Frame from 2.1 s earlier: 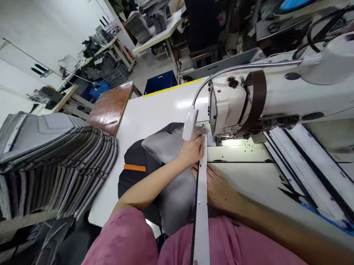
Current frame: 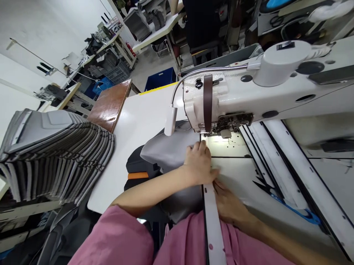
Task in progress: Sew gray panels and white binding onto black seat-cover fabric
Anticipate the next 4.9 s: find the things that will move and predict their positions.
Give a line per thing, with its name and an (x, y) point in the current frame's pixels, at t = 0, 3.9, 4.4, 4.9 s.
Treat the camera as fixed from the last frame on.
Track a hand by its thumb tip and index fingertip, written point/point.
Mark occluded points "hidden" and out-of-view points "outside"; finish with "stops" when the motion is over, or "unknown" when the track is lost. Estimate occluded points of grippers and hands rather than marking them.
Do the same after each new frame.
black and gray seat cover with orange stripe: (166, 168) (163, 137) (160, 138) (162, 145)
white binding strip with black edge: (210, 202) (202, 137) hidden hidden
left hand: (216, 166)/(208, 150) (201, 155)/(205, 145) (202, 148)/(202, 148) (202, 147)/(203, 150)

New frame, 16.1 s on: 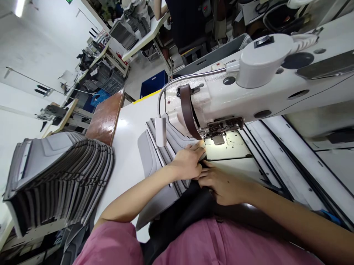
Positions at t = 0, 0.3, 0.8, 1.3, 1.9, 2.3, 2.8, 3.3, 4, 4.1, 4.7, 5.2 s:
black fabric panel with gray backing: (181, 215) (184, 216) (184, 215) (189, 203) (184, 200) (202, 200) (200, 195) (199, 198) (174, 208) (175, 207) (167, 185) (166, 185)
gray padded panel with black, orange-striped face: (166, 156) (166, 154) (165, 155) (165, 148) (164, 148) (165, 156) (165, 154) (161, 151) (165, 155) (165, 153) (165, 149) (166, 148)
left hand: (196, 164)/(205, 152) (198, 165)/(206, 153) (198, 167)/(206, 155) (199, 152)/(201, 153) (188, 160)/(196, 147) (198, 156)/(201, 150) (198, 160)/(201, 147) (197, 175)/(202, 152) (198, 170)/(204, 151) (199, 167)/(204, 150) (203, 164)/(205, 146) (204, 164)/(205, 149)
right hand: (209, 193)/(211, 195) (213, 195)/(210, 198) (216, 194)/(212, 196) (209, 174)/(205, 177) (221, 194)/(200, 193) (213, 189)/(199, 182) (210, 180)/(204, 179) (210, 175)/(200, 148) (205, 189)/(201, 183) (206, 184)/(202, 180) (205, 191)/(201, 190) (204, 194)/(203, 196)

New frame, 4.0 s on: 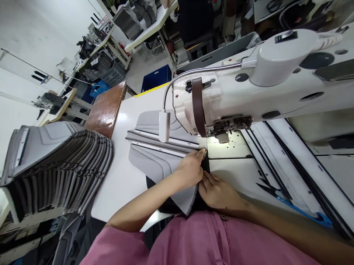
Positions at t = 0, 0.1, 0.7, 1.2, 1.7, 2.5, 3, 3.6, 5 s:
black fabric panel with gray backing: (171, 202) (172, 201) (166, 180) (165, 179) (175, 187) (170, 171) (167, 158) (168, 144) hidden
gray padded panel with black, orange-striped face: (165, 151) (165, 149) (167, 144) (167, 144) (168, 144) (163, 134) (156, 124) (153, 111) hidden
left hand: (198, 167)/(205, 149) (199, 164)/(205, 147) (203, 162)/(206, 144) (203, 161)/(206, 147) (200, 158)/(208, 147) (200, 165)/(204, 152) (199, 156)/(204, 152) (195, 141)/(198, 145) unknown
right hand: (204, 185)/(199, 180) (205, 181)/(200, 177) (203, 188)/(199, 187) (202, 191)/(200, 193) (200, 191)/(195, 185) (199, 192)/(190, 184) (190, 196)/(192, 171) (190, 172)/(188, 155) (314, 166)/(321, 163)

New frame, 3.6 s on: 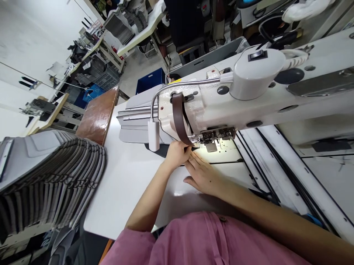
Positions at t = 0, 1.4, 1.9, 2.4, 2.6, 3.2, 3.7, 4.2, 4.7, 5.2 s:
black fabric panel with gray backing: (160, 151) hidden hidden (148, 183) (149, 187) (146, 179) (156, 186) (158, 188) (159, 186) (161, 173)
gray padded panel with black, orange-striped face: (144, 119) hidden hidden (111, 203) (110, 193) (110, 188) (117, 197) (118, 203) (119, 199) (124, 197)
white binding strip with black edge: hidden (295, 159) (310, 179) (211, 241) (186, 222) (180, 206) (195, 205) (201, 205) (200, 204) (206, 209)
right hand: (184, 179)/(182, 161) (300, 169)/(307, 166) (309, 159)/(306, 170) outside/(192, 222) (176, 229)/(175, 194) (186, 199)/(177, 195) (195, 200)/(186, 189) (198, 200)/(189, 190) (197, 197)/(188, 188) (203, 188)/(192, 172)

